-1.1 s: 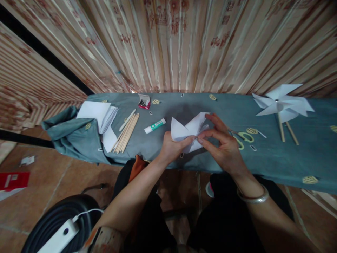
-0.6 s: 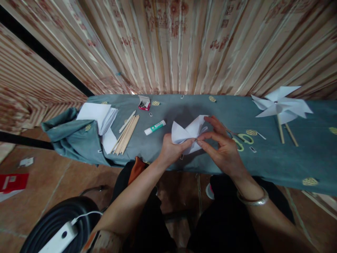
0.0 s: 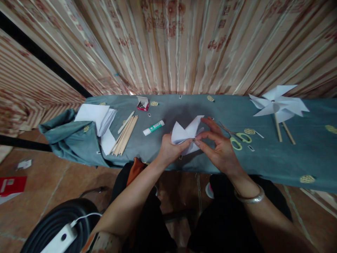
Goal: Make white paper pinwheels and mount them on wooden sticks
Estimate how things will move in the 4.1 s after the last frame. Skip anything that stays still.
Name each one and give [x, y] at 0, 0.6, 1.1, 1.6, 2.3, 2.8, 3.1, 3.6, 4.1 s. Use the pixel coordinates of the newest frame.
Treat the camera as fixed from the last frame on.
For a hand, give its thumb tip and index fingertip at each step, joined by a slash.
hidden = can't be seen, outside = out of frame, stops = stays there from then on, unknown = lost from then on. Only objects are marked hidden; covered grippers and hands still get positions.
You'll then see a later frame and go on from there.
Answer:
left hand: [194, 141]/[188, 140] [193, 137]/[186, 131] [196, 142]/[189, 137] [197, 141]/[190, 140] [196, 139]/[190, 137] stops
right hand: [196, 141]/[196, 142] [200, 136]/[203, 127] [197, 142]/[195, 139] [195, 143]/[196, 141] [195, 141]/[194, 138] stops

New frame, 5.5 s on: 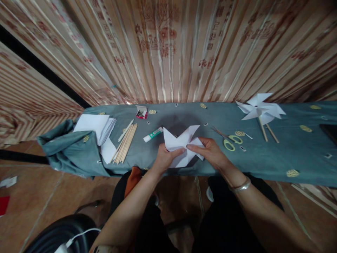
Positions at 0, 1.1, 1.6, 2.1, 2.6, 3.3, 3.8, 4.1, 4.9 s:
white paper pinwheel: [184, 145] [177, 143] [173, 141] [164, 137] [174, 142] [189, 134] [188, 136] [187, 139] [196, 147]
wooden stick: hidden hidden hidden hidden hidden hidden [130, 139] [132, 136] [189, 151]
left hand: [188, 149]/[183, 146] [179, 146]/[176, 143] [174, 143]/[171, 140] [165, 138]/[162, 134] [176, 144]/[173, 142] [146, 135]/[147, 133] [131, 140]/[133, 138] [135, 138]/[138, 135] [191, 148]/[185, 150]
right hand: [186, 147]/[187, 147] [178, 145]/[181, 147] [180, 140]/[181, 140] [178, 136]/[178, 133] [174, 144]/[175, 143] [190, 135]/[194, 136] [190, 139]/[192, 138] [189, 142]/[190, 141] [211, 148]/[201, 141]

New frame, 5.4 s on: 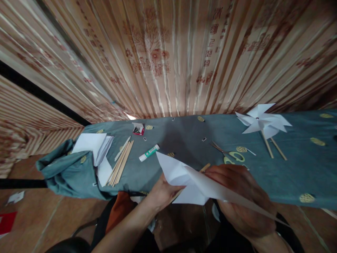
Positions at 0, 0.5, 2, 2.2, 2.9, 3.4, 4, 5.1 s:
white paper pinwheel: [194, 183] [193, 187] [192, 189] [193, 187] [195, 173] [187, 174] [185, 180] [186, 180]
wooden stick: [190, 182] [187, 186] [186, 186] [187, 184] [180, 198] [176, 206] [183, 222] hidden
left hand: [188, 187]/[183, 171] [187, 188]/[184, 177] [182, 186]/[182, 185] [185, 186]/[184, 186] [189, 184]/[187, 186] [187, 193]/[186, 193] [191, 205]/[189, 201] unknown
right hand: [212, 183]/[200, 176] [209, 186]/[202, 179] [208, 181]/[201, 180] [210, 179]/[199, 182] [202, 172]/[201, 176] [189, 174]/[190, 173] [187, 181]/[192, 179] [187, 180]/[191, 175]

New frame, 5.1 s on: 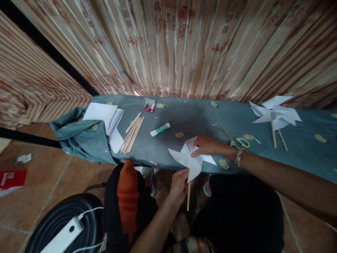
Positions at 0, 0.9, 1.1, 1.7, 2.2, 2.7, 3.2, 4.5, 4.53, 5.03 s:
white paper pinwheel: [191, 157] [197, 157] [199, 158] [200, 159] [200, 158] stops
wooden stick: hidden [196, 188] [198, 186] [198, 184] [203, 185] [197, 183] [193, 181] [205, 184] [205, 184] [202, 187]
right hand: [192, 156]/[196, 153] [196, 157]/[201, 154] [200, 157]/[205, 154] [201, 156]/[205, 154] [201, 156]/[206, 154] [200, 157]/[204, 154] [200, 156]/[203, 154] [200, 156]/[201, 156] [200, 156]/[201, 156] [199, 156]/[205, 155]

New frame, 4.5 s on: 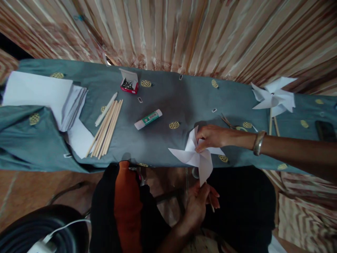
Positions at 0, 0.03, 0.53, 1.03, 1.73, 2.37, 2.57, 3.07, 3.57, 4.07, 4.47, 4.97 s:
white paper pinwheel: [197, 153] [197, 153] [198, 152] [203, 148] [233, 72] [243, 86] [243, 86] [236, 88] [224, 87] [223, 86] [226, 87] [222, 92]
wooden stick: [206, 185] [206, 185] [204, 190] [206, 191] [218, 124] [223, 127] [224, 128] [222, 126] [206, 122] [201, 122] [202, 124] [201, 127]
left hand: [211, 183]/[216, 194] [210, 183]/[216, 194] [209, 189]/[210, 185] [218, 194]/[214, 184] [237, 126]/[214, 123] [236, 130]/[223, 129] [235, 131]/[220, 128] [225, 137]/[213, 135] [204, 131]/[203, 129] [199, 131]/[198, 129] [201, 132]/[200, 130] [203, 134]/[198, 132]
right hand: [197, 151]/[198, 149] [198, 151]/[198, 150] [199, 153]/[203, 149] [219, 139]/[210, 141] [235, 116]/[222, 118] [233, 121]/[223, 126] [231, 120]/[224, 123] [229, 121]/[222, 121] [245, 113]/[241, 106] [235, 118]/[229, 120] [229, 127]/[220, 129] [268, 115]/[256, 118]

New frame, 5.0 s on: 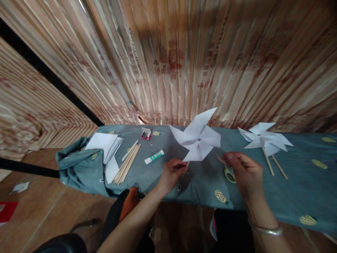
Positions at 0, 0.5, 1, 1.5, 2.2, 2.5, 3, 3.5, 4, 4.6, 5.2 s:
wooden stick: [189, 162] [188, 162] [187, 161] [188, 163] [188, 163] [188, 164] [187, 165] [189, 167] [187, 165] [187, 170] [186, 170]
left hand: [190, 168]/[187, 166] [188, 168]/[187, 167] [188, 167]/[187, 166] [190, 170]/[187, 168] [189, 170]/[186, 169] [189, 170]/[187, 169] [190, 172]/[187, 168] [190, 176]/[187, 174] [189, 173]/[186, 171] [191, 173]/[189, 172] [189, 175]/[186, 173]
right hand: [225, 154]/[224, 157] [216, 155]/[216, 155] [196, 163]/[196, 166] [222, 155]/[220, 157] [208, 161]/[209, 162] [200, 164]/[200, 164] [219, 161]/[217, 165] [222, 156]/[215, 156] [212, 161]/[212, 163] [191, 170]/[188, 170] [235, 154]/[233, 153]

